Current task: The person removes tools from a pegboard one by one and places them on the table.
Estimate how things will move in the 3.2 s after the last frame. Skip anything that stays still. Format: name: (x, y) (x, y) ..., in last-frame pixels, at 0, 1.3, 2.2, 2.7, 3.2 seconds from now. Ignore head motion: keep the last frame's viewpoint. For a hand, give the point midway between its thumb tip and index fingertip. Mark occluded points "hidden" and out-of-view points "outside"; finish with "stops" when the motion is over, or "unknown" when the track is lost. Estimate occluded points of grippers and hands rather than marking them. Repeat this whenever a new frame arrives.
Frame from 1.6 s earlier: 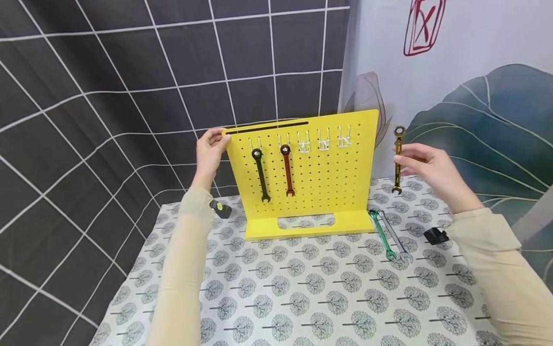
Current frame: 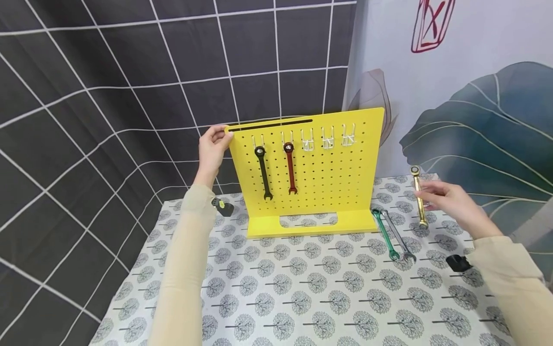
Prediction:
gold wrench: (419, 197) (423, 221) (418, 226) (416, 230) (414, 233)
right hand: (421, 189) (425, 212) (420, 218) (416, 221) (414, 225)

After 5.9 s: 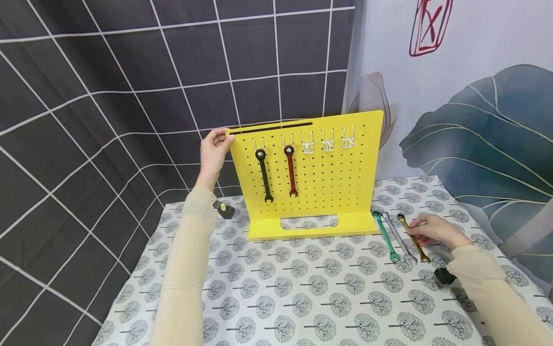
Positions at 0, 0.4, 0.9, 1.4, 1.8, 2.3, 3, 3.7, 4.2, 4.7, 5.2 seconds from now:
right hand: (415, 230) (413, 225) (400, 216) (380, 209) (367, 205) (346, 195) (315, 183) (297, 173) (293, 161) stops

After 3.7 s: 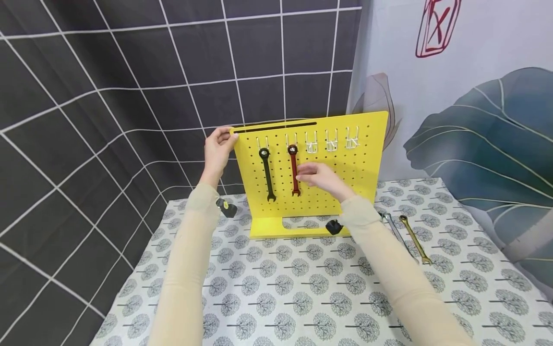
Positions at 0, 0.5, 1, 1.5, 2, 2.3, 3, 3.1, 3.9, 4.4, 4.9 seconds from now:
red wrench: (295, 171) (294, 171) (295, 173) (297, 174) (297, 175) (296, 174) (297, 176) (297, 176) (309, 171) (333, 161) (365, 151)
right hand: (300, 173) (296, 160) (296, 160) (297, 161) (296, 162) (296, 163) (296, 162) (296, 162) (308, 158) (333, 147) (366, 137)

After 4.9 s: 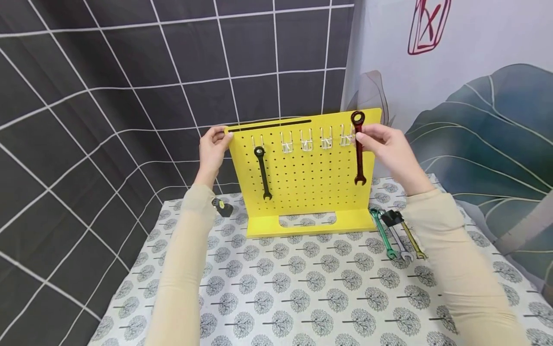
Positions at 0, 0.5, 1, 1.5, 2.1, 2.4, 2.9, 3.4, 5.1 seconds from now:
red wrench: (359, 148) (391, 148) (416, 160) (425, 175) (428, 196) (429, 205) (427, 213) (422, 219) hidden
right hand: (361, 134) (393, 132) (417, 140) (425, 157) (427, 178) (429, 186) (426, 194) (421, 200) unknown

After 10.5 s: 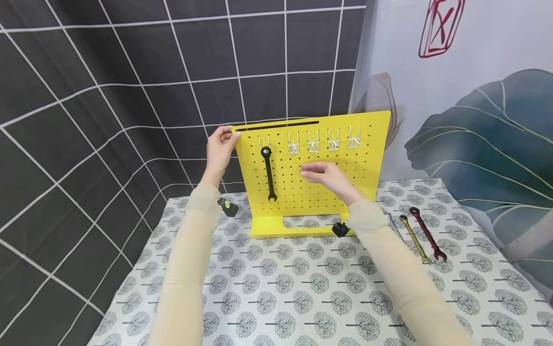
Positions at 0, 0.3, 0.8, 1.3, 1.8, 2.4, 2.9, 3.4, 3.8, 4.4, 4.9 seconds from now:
black wrench: (270, 174) (270, 174) (270, 174) (270, 174) (269, 174) (269, 175) (268, 178) (266, 175) (268, 175) (288, 167) (314, 156)
right hand: (305, 170) (295, 168) (284, 167) (276, 168) (271, 172) (272, 174) (270, 176) (268, 174) (270, 172) (290, 164) (317, 155)

